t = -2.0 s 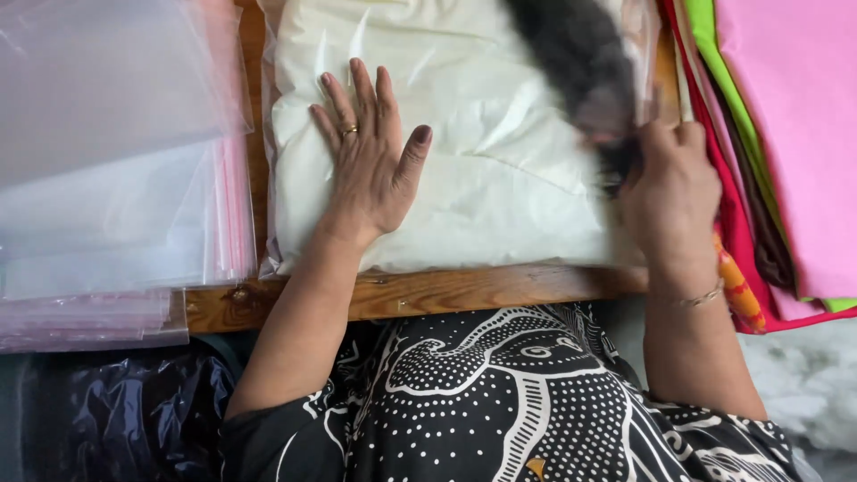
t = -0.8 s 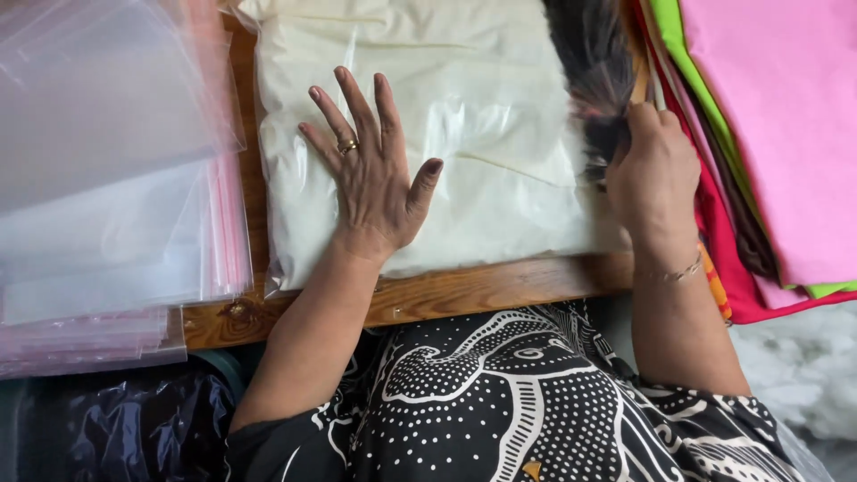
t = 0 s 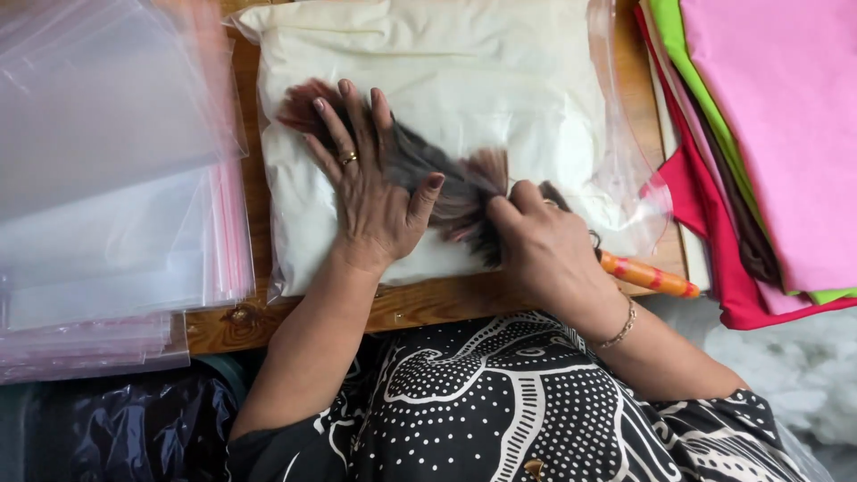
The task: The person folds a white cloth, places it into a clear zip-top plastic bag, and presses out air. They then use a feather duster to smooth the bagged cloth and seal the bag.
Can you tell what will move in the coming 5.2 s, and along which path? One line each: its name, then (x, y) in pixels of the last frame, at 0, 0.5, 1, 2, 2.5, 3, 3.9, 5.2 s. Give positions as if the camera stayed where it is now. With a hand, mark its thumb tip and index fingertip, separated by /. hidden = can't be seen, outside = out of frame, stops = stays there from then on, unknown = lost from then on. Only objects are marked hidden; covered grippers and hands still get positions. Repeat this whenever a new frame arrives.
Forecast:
feather duster with orange handle: (475, 190) (642, 106) (667, 99) (625, 137) (664, 299) (601, 167) (586, 139) (423, 175)
clear plastic bag with folded white cloth: (439, 138) (439, 138) (439, 138) (431, 153) (427, 147) (432, 136) (443, 111) (464, 120)
left hand: (441, 179)/(375, 95) (457, 171)/(401, 104) (452, 178)/(395, 116) (401, 74)/(412, 55) (450, 47)/(409, 3) unknown
right hand: (519, 215)/(515, 209) (659, 151)/(663, 140) (679, 139)/(691, 141) (652, 174)/(665, 177) (717, 322)/(696, 290) (650, 197)/(637, 170) (638, 171)/(624, 140) (459, 173)/(443, 173)

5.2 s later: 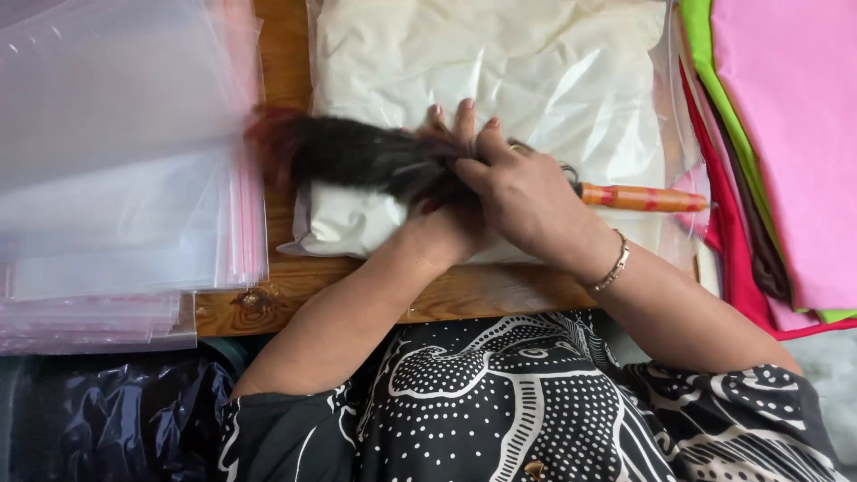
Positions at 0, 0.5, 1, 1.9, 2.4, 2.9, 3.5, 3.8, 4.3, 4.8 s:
feather duster with orange handle: (449, 170) (606, 123) (675, 124) (691, 151) stops
clear plastic bag with folded white cloth: (493, 118) (497, 114) (448, 111) (426, 111) (359, 137) (354, 130) (345, 129) (344, 131) (352, 131) (376, 161)
left hand: (507, 183)/(496, 123) (492, 123)/(465, 76) (442, 138)/(388, 76) (484, 159)/(435, 75) (415, 131)/(357, 49) (427, 34)/outside (418, 46)/outside (421, 53)/(396, 1) (422, 55)/(396, 6) (452, 74)/(408, 31)
right hand: (486, 171)/(469, 170) (635, 181)/(627, 131) (691, 174)/(692, 161) (550, 175)/(573, 134) (509, 160)/(557, 93) (393, 180)/(420, 91) (386, 185)/(414, 96) (385, 184)/(413, 98) (389, 240)/(406, 140) (444, 263)/(423, 215)

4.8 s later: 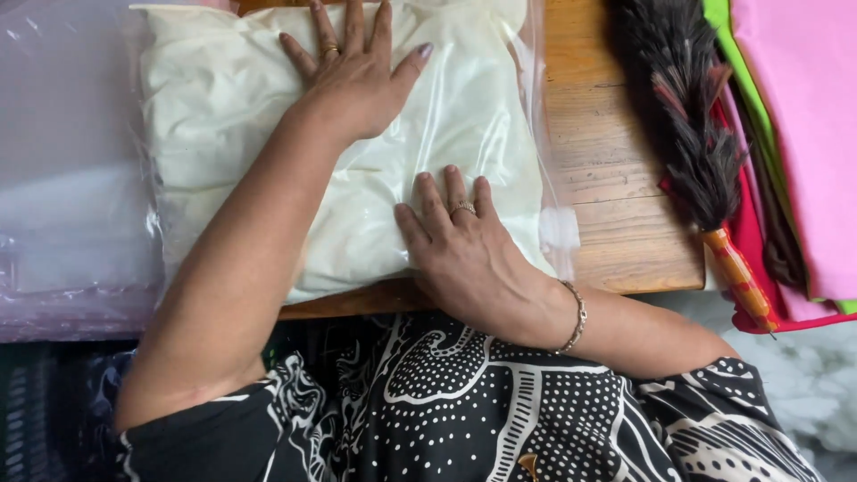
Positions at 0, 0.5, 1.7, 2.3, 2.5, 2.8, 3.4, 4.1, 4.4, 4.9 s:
clear plastic bag with folded white cloth: (348, 147) (346, 162) (334, 147) (331, 148) (331, 148) (331, 148) (331, 148) (336, 153) stops
left hand: (426, 49)/(382, 4) (488, 73)/(487, 19) (480, 70)/(484, 11) (481, 76)/(483, 16) (481, 75)/(482, 16) (480, 76)/(480, 21) (480, 78)/(481, 21) (435, 92)/(418, 27) (388, 124)/(362, 49) (395, 132)/(366, 56)
right hand: (424, 251)/(402, 202) (437, 237)/(459, 154) (428, 217)/(452, 133) (439, 191)/(465, 97) (428, 195)/(455, 106) (431, 198)/(455, 113) (410, 244)/(424, 149) (418, 252)/(428, 166) (418, 253)/(428, 166) (422, 258)/(429, 165)

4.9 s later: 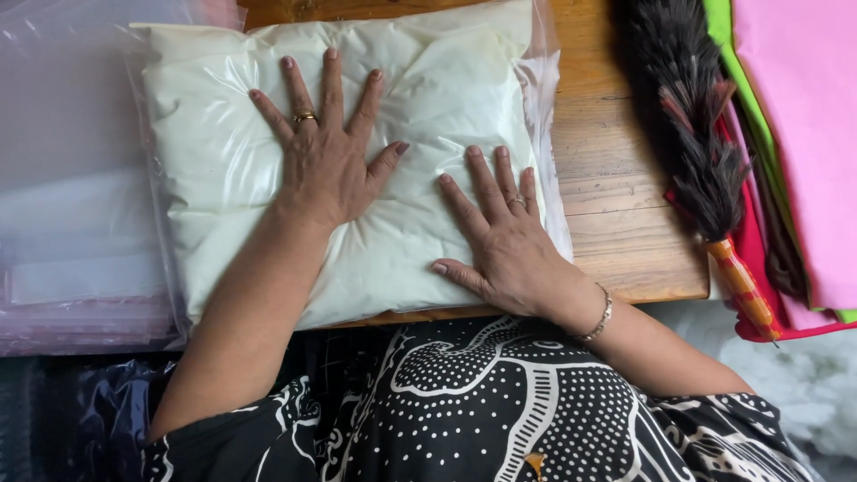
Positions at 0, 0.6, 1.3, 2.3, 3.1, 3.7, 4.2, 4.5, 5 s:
clear plastic bag with folded white cloth: (351, 163) (349, 163) (349, 162) (396, 159) (411, 167) (412, 165) (409, 161) (408, 159) (414, 154)
left hand: (405, 144)/(377, 69) (399, 141)/(379, 72) (400, 143)/(375, 69) (452, 126)/(415, 49) (431, 130)/(393, 53) (561, 87)/(570, 26) (559, 91)/(566, 30) (560, 92)/(569, 27) (551, 90)/(559, 19)
right hand: (435, 271)/(442, 177) (406, 199)/(415, 107) (408, 203)/(418, 109) (446, 273)/(455, 178) (437, 270)/(447, 185) (442, 269)/(452, 184) (459, 269)/(469, 177) (603, 135)/(631, 95) (585, 92)/(596, 94)

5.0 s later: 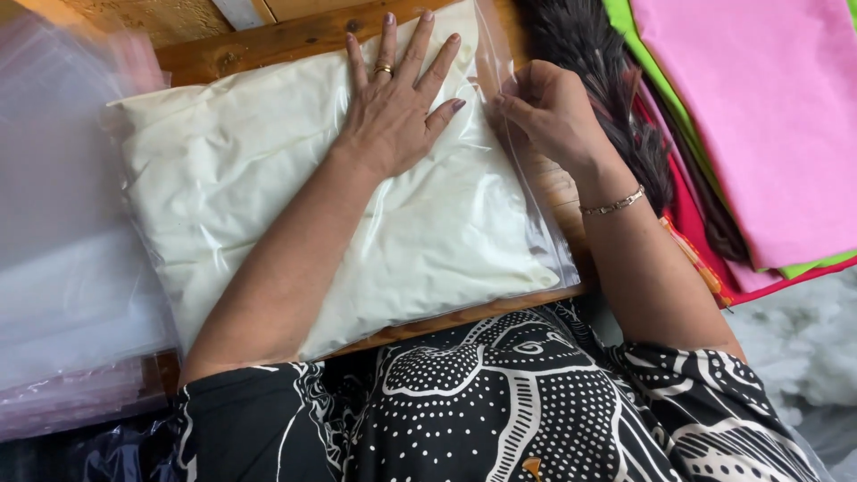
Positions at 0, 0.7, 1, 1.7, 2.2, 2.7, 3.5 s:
clear plastic bag with folded white cloth: (337, 187) (338, 192) (333, 195) (330, 187) (321, 199) stops
left hand: (461, 104)/(455, 38) (494, 80)/(475, 70) (485, 67)/(452, 71) (474, 35)/(446, 63) (452, 41)/(435, 0) (466, 59)/(428, 8) (463, 74)/(441, 58)
right hand: (495, 100)/(505, 101) (496, 110)/(499, 105) (490, 122)/(477, 113) (473, 64)/(463, 63) (443, 67)/(433, 71) (472, 30)/(446, 64) (500, 80)/(492, 54)

